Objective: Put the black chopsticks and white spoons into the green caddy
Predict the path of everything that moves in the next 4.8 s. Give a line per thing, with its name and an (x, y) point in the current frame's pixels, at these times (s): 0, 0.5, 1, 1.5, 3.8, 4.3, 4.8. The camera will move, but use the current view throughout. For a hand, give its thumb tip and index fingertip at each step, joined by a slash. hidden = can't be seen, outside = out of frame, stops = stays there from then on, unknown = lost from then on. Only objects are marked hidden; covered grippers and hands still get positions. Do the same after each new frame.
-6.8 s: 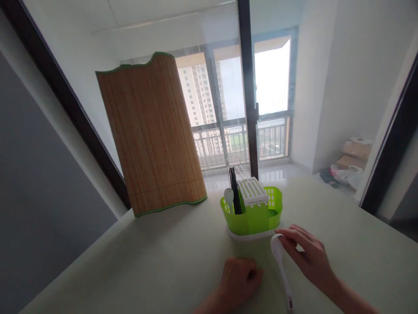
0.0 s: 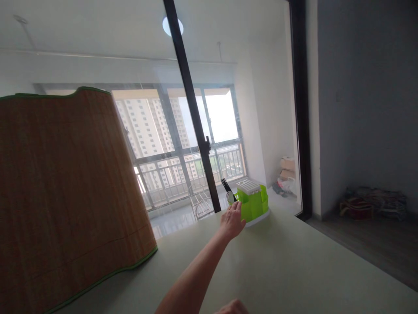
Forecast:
green utensil caddy: (251, 205) (251, 205) (232, 239) (207, 278) stops
bundle of black chopsticks: (228, 189) (228, 189) (228, 189) (228, 189) (228, 189) (228, 189) (186, 249)
left hand: (244, 221)/(242, 204) (238, 215)/(241, 205) (210, 253)/(214, 243) (176, 303)/(182, 288) unknown

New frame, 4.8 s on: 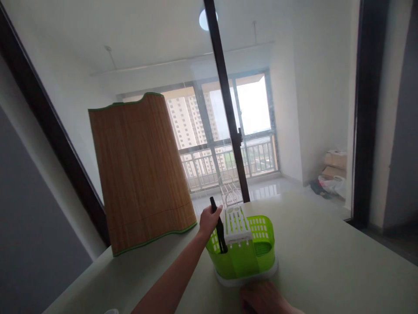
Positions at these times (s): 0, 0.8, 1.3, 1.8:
bundle of black chopsticks: (219, 227) (142, 224) outside outside
left hand: (222, 206)/(220, 215) (154, 187)/(148, 203) outside outside
right hand: (249, 307)/(245, 307) (252, 308)/(250, 311) (252, 310)/outside (253, 312)/outside

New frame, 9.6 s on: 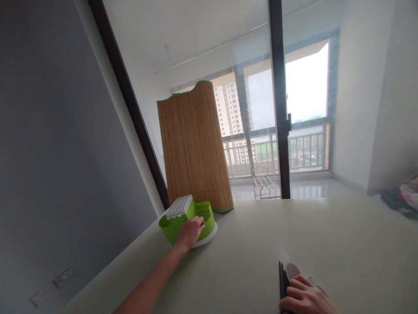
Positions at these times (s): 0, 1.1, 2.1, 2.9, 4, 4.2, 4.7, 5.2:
green utensil caddy: (187, 223) (284, 226) stops
first pair of black chopsticks: hidden hidden (277, 301) (255, 271) (282, 273) (286, 278) (241, 186) (265, 201)
left hand: (203, 225)/(203, 228) (280, 250)/(281, 252) (279, 302)/(269, 291) (243, 276)/(249, 277) (282, 289)/(285, 288) (286, 292)/(290, 292) (245, 192)/(244, 189) (264, 205)/(266, 205)

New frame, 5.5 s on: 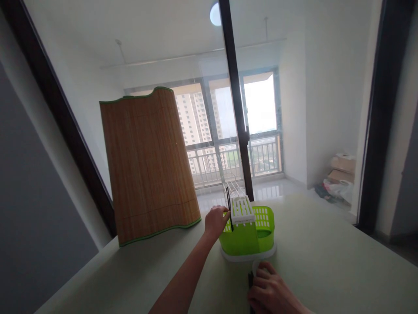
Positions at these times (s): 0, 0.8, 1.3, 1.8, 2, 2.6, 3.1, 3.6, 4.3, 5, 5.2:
second pair of black chopsticks: hidden (252, 311) outside (228, 288) (233, 280) (241, 285) (201, 222) (224, 208) (230, 208) stops
left hand: (228, 212)/(228, 214) outside (228, 308)/(226, 306) (222, 297)/(223, 300) (231, 291)/(233, 287) (242, 305)/(246, 296) (208, 229)/(208, 225) (226, 206)/(226, 207) (225, 244)/(226, 238) (243, 301)/(236, 304) (230, 300)/(228, 301)
right hand: (250, 295)/(252, 301) (255, 309)/outside (256, 310)/outside (254, 309)/(256, 311) outside/(241, 307) outside outside (246, 306)/outside (251, 311)/outside outside outside

